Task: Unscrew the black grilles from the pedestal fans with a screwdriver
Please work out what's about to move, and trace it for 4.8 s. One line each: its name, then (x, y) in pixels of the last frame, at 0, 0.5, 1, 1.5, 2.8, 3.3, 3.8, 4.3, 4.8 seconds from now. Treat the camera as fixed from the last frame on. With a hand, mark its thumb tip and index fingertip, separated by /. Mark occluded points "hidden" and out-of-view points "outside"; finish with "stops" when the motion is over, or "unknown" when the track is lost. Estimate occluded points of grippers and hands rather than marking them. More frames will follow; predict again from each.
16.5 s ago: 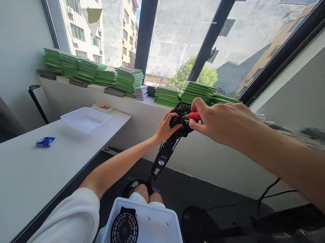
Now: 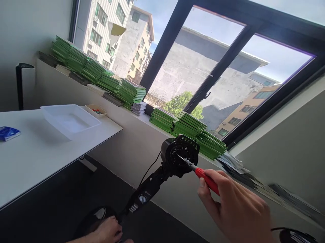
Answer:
red-handled screwdriver: (201, 173) (196, 166) (196, 164) (202, 173) (235, 191) (235, 194) (233, 194) (245, 189) (244, 189)
black pedestal fan: (166, 170) (166, 170) (166, 170) (166, 174) (167, 181) stops
left hand: (122, 235)/(116, 240) (122, 235)/(118, 242) (145, 161)/(149, 163) (163, 163)/(169, 178) (162, 168)/(170, 181) (162, 168)/(169, 182) (162, 168)/(170, 182) (162, 169)/(170, 184) (161, 169)/(166, 181)
right hand: (200, 176)/(202, 173) (200, 169)/(200, 167) (201, 169)/(199, 165) (202, 177)/(209, 179) (233, 193)/(240, 197) (235, 199)/(240, 199) (235, 201)/(237, 197) (248, 186)/(262, 200) (249, 202)/(252, 194)

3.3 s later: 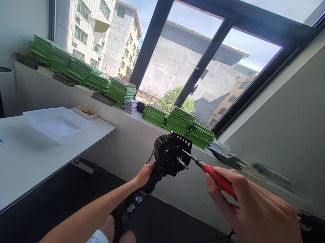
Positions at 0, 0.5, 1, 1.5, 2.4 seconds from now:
red-handled screwdriver: (209, 170) (208, 171) (218, 165) (216, 165) (204, 158)
black pedestal fan: (159, 171) (159, 172) (159, 173) (161, 175) (173, 169)
left hand: (154, 159)/(162, 172) (154, 159)/(163, 172) (154, 160)/(163, 173) (152, 161)/(159, 172) (174, 148)/(174, 134)
right hand: (210, 175)/(213, 174) (210, 176)/(211, 172) (219, 162)/(231, 172) (218, 174)/(224, 169) (210, 161)/(207, 158)

